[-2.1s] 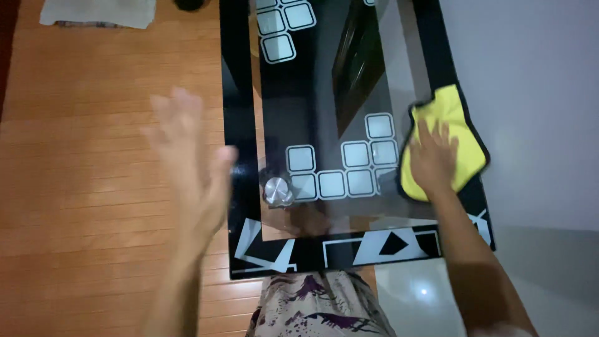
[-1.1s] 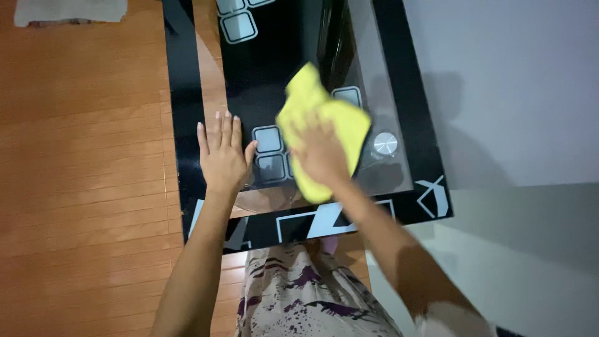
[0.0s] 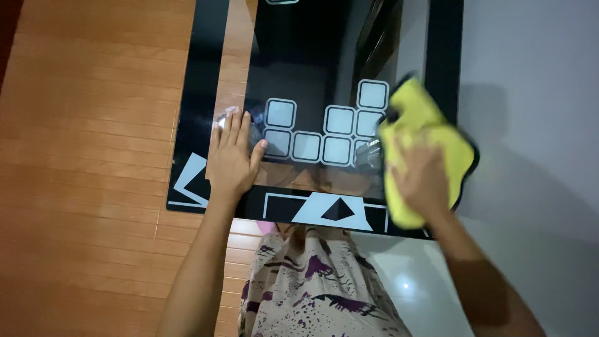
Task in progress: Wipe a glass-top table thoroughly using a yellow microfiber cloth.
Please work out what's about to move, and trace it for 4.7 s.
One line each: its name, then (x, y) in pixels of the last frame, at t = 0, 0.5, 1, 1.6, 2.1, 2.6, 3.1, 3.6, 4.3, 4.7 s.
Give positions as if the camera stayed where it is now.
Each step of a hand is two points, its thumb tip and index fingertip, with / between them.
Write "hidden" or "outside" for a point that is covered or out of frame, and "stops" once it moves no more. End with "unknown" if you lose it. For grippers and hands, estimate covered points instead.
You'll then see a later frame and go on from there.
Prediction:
yellow microfiber cloth: (426, 156) (306, 171) (359, 96) (324, 121) (219, 165) (386, 68) (388, 106) (274, 24) outside (280, 51)
left hand: (267, 143)/(248, 114) (261, 147)/(241, 118) (245, 143)/(232, 116) (149, 118)/(150, 97) (181, 91)/(172, 62) (229, 83)/(213, 55) (242, 66)/(222, 38) (241, 65)/(219, 34) (240, 49)/(214, 19) (231, 42)/(204, 12)
right hand: (386, 166)/(389, 138) (279, 186)/(272, 154) (323, 101)/(338, 83) (288, 123)/(299, 97) (186, 167)/(197, 158) (348, 63)/(370, 43) (350, 113)/(366, 94) (247, 42)/(251, 18) outside (255, 67)/(258, 68)

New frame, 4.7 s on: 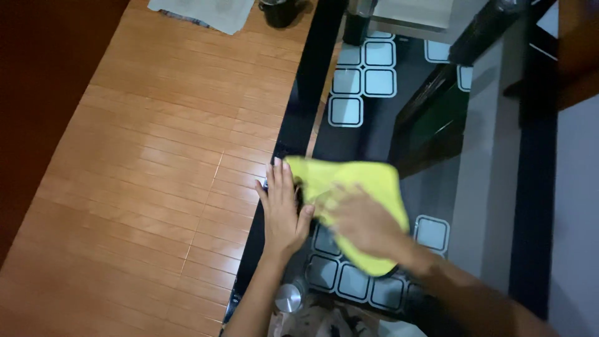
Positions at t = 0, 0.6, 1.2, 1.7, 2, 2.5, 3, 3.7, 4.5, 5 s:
yellow microfiber cloth: (358, 206) (350, 257) (361, 219) (498, 317) (316, 270) (474, 327) outside outside (273, 272) (367, 183)
left hand: (314, 204)/(288, 164) (305, 204)/(285, 166) (306, 208)/(293, 175) (277, 308)/(270, 265) (272, 306)/(263, 261) (279, 305)/(266, 261) (281, 307)/(270, 262) (276, 303)/(264, 258) (247, 224)/(251, 185) (268, 209)/(269, 171)
right hand: (330, 221)/(330, 215) (324, 274)/(317, 244) (327, 231)/(338, 203) (444, 286)/(473, 268) (284, 278)/(297, 247) (434, 295)/(465, 284) outside outside (243, 266)/(257, 238) (334, 174)/(358, 162)

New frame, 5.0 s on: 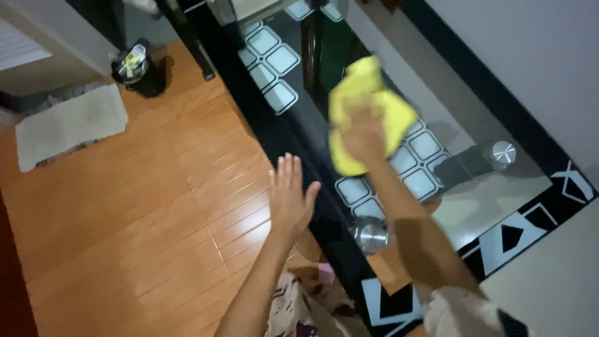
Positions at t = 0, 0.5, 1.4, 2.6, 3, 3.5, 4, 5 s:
yellow microfiber cloth: (368, 117) (496, 155) (462, 131) (316, 69) (461, 118) (291, 48) (409, 46) outside
left hand: (319, 183)/(297, 157) (324, 147)/(302, 124) (323, 88)/(313, 61) (310, 47)/(304, 25) (289, 23)/(282, 4) (284, 0)/outside (284, 0)/outside outside
right hand: (340, 130)/(350, 109) (459, 161)/(471, 143) (426, 114)/(450, 105) (292, 74)/(295, 56) (432, 99)/(459, 93) (270, 47)/(275, 34) (393, 34)/(411, 26) outside

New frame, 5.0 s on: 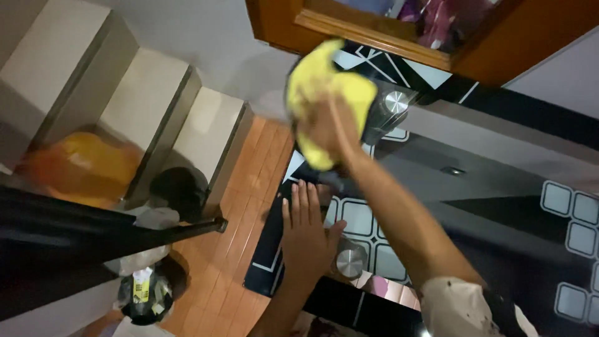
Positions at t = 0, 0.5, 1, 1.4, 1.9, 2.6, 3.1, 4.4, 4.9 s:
yellow microfiber cloth: (328, 103) (433, 123) (398, 267) outside outside (497, 151) outside outside outside
left hand: (344, 222)/(310, 189) (351, 228)/(317, 186) (327, 229)/(306, 192) (349, 231)/(322, 201) (499, 242)/(478, 201) (508, 249)/(483, 204) (498, 250)/(476, 208) (489, 283)/(471, 244) (487, 281)/(466, 242)
right hand: (301, 116)/(304, 86) (390, 126)/(403, 97) (370, 281)/(365, 251) (570, 207)/outside outside (462, 161)/(478, 123) outside outside (570, 260)/outside

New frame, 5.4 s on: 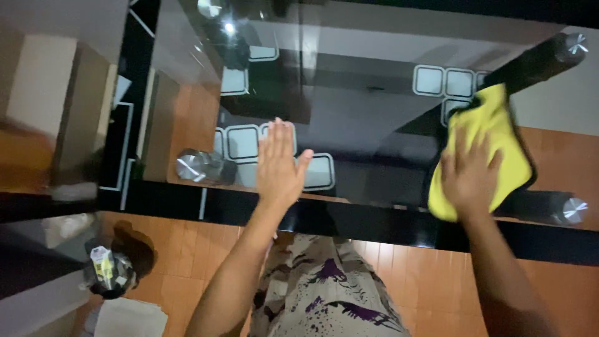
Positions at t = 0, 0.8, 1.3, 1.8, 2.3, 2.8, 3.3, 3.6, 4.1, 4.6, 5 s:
yellow microfiber cloth: (480, 156) (400, 134) (232, 135) (305, 75) (360, 133) (217, 96) (305, 5) (182, 13) (267, 10) (194, 102) (187, 36)
left hand: (310, 151)/(287, 124) (214, 136)/(187, 109) (206, 127)/(184, 98) (203, 127)/(178, 101) (204, 127)/(175, 100) (197, 127)/(170, 101) (192, 139)/(157, 102) (180, 130)/(147, 105) (186, 139)/(145, 106) (181, 135)/(146, 107) (186, 138)/(151, 106)
right hand: (438, 155)/(453, 129) (362, 136)/(376, 111) (208, 154)/(198, 126) (271, 82)/(281, 62) (326, 143)/(334, 123) (205, 125)/(196, 94) (270, 15)/outside (164, 28)/(157, 1) (237, 38)/(241, 5) (181, 123)/(159, 105) (171, 63)/(158, 37)

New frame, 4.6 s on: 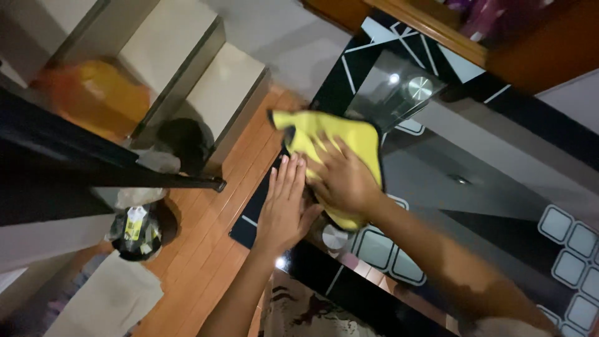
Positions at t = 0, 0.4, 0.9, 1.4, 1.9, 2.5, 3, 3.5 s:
yellow microfiber cloth: (337, 161) (365, 99) (465, 79) (371, 206) (379, 153) (491, 220) (391, 276) (477, 243)
left hand: (324, 204)/(304, 160) (322, 201)/(306, 158) (329, 204)/(312, 160) (325, 205)/(311, 161) (342, 205)/(327, 163) (340, 206)/(325, 170) (360, 213)/(349, 176) (410, 231)/(404, 192)
right hand: (314, 175)/(302, 147) (336, 116)/(337, 87) (420, 79)/(438, 51) (339, 223)/(337, 194) (350, 166)/(360, 149) (444, 211)/(462, 186) (367, 290)/(362, 267) (450, 237)/(467, 218)

